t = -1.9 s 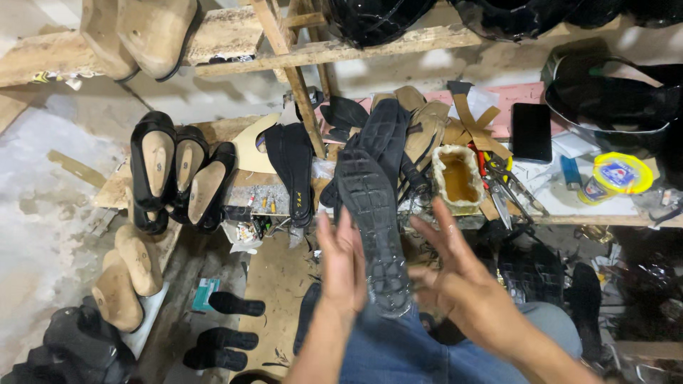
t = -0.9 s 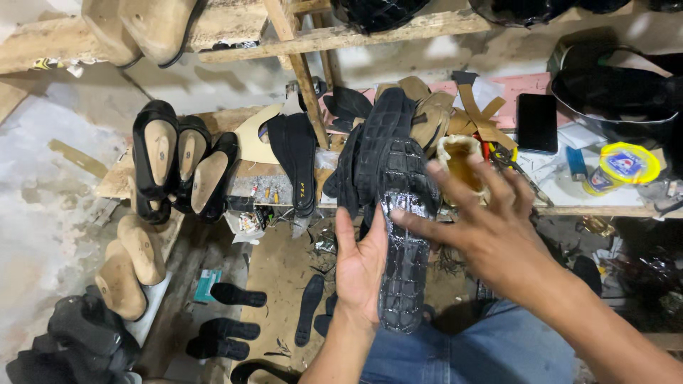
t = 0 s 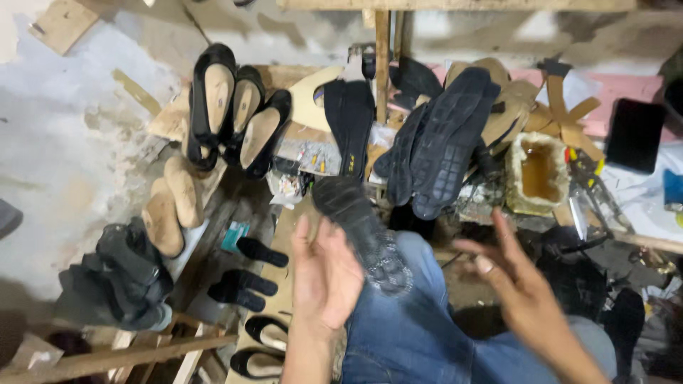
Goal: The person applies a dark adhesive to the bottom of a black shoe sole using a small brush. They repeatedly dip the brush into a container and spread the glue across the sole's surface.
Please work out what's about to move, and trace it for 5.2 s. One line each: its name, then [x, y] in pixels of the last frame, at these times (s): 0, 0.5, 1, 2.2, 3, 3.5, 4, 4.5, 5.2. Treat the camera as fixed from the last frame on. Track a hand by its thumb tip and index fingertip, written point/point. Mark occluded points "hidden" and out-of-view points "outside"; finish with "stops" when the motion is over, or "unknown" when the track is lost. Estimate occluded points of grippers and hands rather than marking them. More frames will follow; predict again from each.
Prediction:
black rubber shoe sole: [363, 235] [442, 218] [416, 202] hidden hidden hidden hidden hidden hidden
black rubber shoe sole: [406, 155] [406, 155] [406, 155] [406, 155] [407, 160] [426, 186] [449, 200] [466, 218] [472, 213]
left hand: [300, 217]/[337, 205] [351, 168]/[436, 148] [336, 177]/[392, 163] [325, 235]/[319, 228] [391, 175]/[380, 164] [419, 199]/[400, 175] [435, 214]/[426, 185] [447, 207]/[446, 185] [456, 204]/[444, 177]
right hand: [483, 263]/[499, 210] [572, 299]/[601, 283] [526, 277]/[514, 240] [530, 309]/[530, 281] [522, 299]/[536, 265] [518, 185]/[539, 185] [544, 193]/[548, 179] [508, 250]/[479, 225] [520, 247]/[501, 236]

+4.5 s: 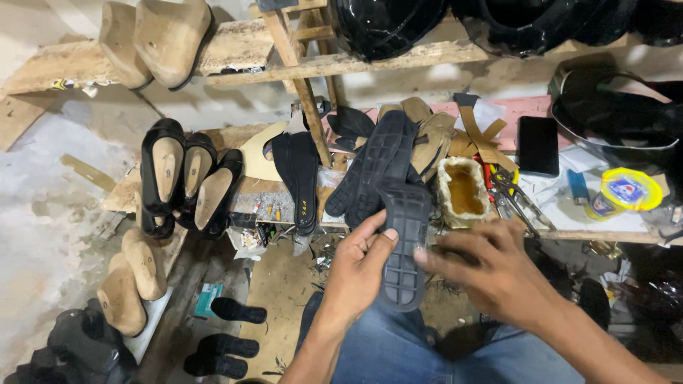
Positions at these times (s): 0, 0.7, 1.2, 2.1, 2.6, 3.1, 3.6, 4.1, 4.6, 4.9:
black rubber shoe sole: [404, 243] [407, 237] [398, 226] [423, 182] [417, 241] [407, 255] stops
left hand: [394, 235]/[391, 214] [399, 230]/[389, 207] [401, 234]/[368, 206] [397, 217]/[361, 169] [419, 234]/[408, 204] [406, 254]/[392, 220] [406, 259]/[394, 219] [403, 270]/[405, 226] [402, 267]/[399, 221] [406, 263]/[402, 219]
right hand: [454, 265]/[420, 247] [460, 261]/[436, 254] [467, 262]/[436, 245] [476, 240]/[488, 194] [434, 259]/[457, 199] [463, 196]/[470, 184] [450, 208]/[468, 197] [476, 225]/[442, 214] [468, 252]/[428, 235] [469, 256]/[428, 235]

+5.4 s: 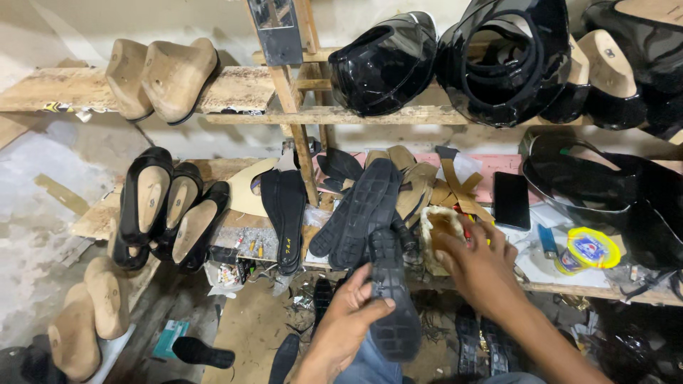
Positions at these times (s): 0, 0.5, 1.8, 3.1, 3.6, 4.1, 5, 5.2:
black rubber shoe sole: [392, 293] [393, 297] [394, 294] [402, 292] [405, 300] [394, 295] [395, 286] [376, 270]
left hand: [390, 302]/[387, 267] [391, 301]/[371, 266] [393, 303]/[369, 268] [403, 301]/[399, 260] [400, 309]/[390, 269] [392, 293]/[390, 257] [402, 295]/[393, 246] [384, 279]/[371, 242]
right hand: [440, 263]/[439, 237] [431, 251]/[441, 237] [444, 259]/[450, 254] [437, 282]/[399, 265] [443, 278]/[410, 254] [441, 284]/[408, 274] [442, 272]/[402, 253] [445, 298]/[408, 272]

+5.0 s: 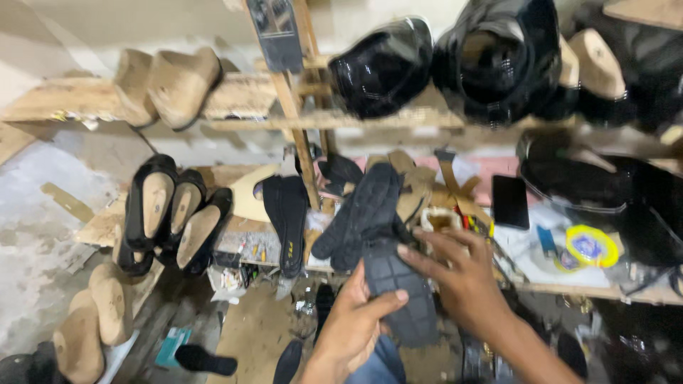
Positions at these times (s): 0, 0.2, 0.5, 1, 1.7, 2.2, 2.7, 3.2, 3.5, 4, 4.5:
black rubber shoe sole: [397, 286] [378, 271] [362, 258] [349, 249] [371, 246] [381, 270] [407, 291] [386, 258] [381, 279] [398, 285] [399, 284]
left hand: [403, 294]/[394, 247] [385, 279]/[372, 243] [374, 261]/[349, 235] [371, 258]/[318, 237] [377, 231]/[370, 207] [385, 253]/[385, 228] [411, 281]/[416, 245] [385, 245]/[383, 231] [380, 275]/[375, 256] [395, 282]/[392, 254] [394, 282]/[392, 248]
right hand: [443, 272]/[403, 253] [446, 298]/[410, 272] [444, 303]/[417, 277] [428, 306]/[400, 281] [446, 263]/[450, 247] [442, 276]/[408, 269] [451, 250]/[420, 233] [409, 292]/[434, 223] [419, 275]/[426, 231] [439, 271]/[433, 246] [450, 286]/[415, 266]

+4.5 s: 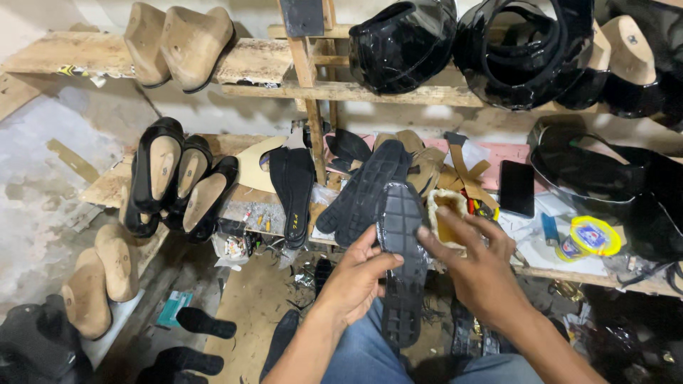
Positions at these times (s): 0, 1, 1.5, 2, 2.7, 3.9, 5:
black rubber shoe sole: [401, 261] [392, 259] [400, 278] [412, 287] [389, 255] [347, 257] [183, 355]
left hand: [397, 258]/[397, 226] [392, 267]/[373, 220] [395, 284]/[386, 227] [400, 286]/[395, 229] [332, 207]/[369, 213] [284, 235]/[352, 210] [156, 342]/[175, 338]
right hand: [451, 266]/[419, 244] [440, 244]/[448, 215] [449, 253]/[432, 240] [462, 273]/[396, 255] [429, 291]/[425, 236] [406, 329]/[355, 324] [466, 326]/[455, 278]

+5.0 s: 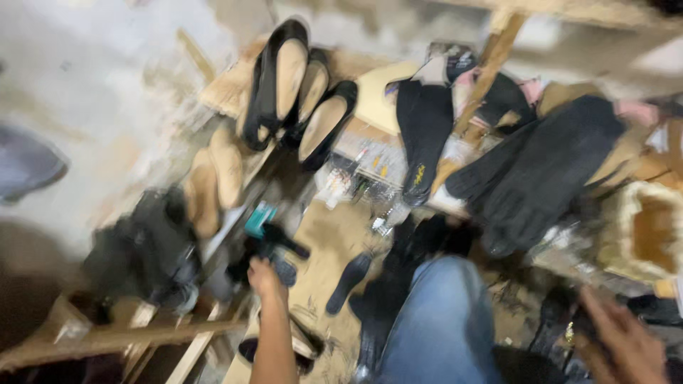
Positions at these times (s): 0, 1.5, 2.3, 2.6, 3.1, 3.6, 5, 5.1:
black rubber shoe sole: [269, 267] [305, 275] stops
black rubber shoe sole: [550, 171] [565, 169] [665, 248] [649, 246] outside outside outside outside
left hand: [248, 248]/[264, 249] [535, 219]/[522, 185] [550, 243]/[568, 229] [541, 245]/[541, 220] [611, 286]/[597, 246] [636, 290]/[659, 267] [553, 266]/[545, 191] [540, 249]/[537, 175]
right hand: [577, 341]/[585, 287] [586, 241]/[599, 219] [639, 259]/[638, 247] [641, 261]/[640, 251] outside [659, 344]/[656, 274] [613, 350]/[610, 311] [647, 318]/outside

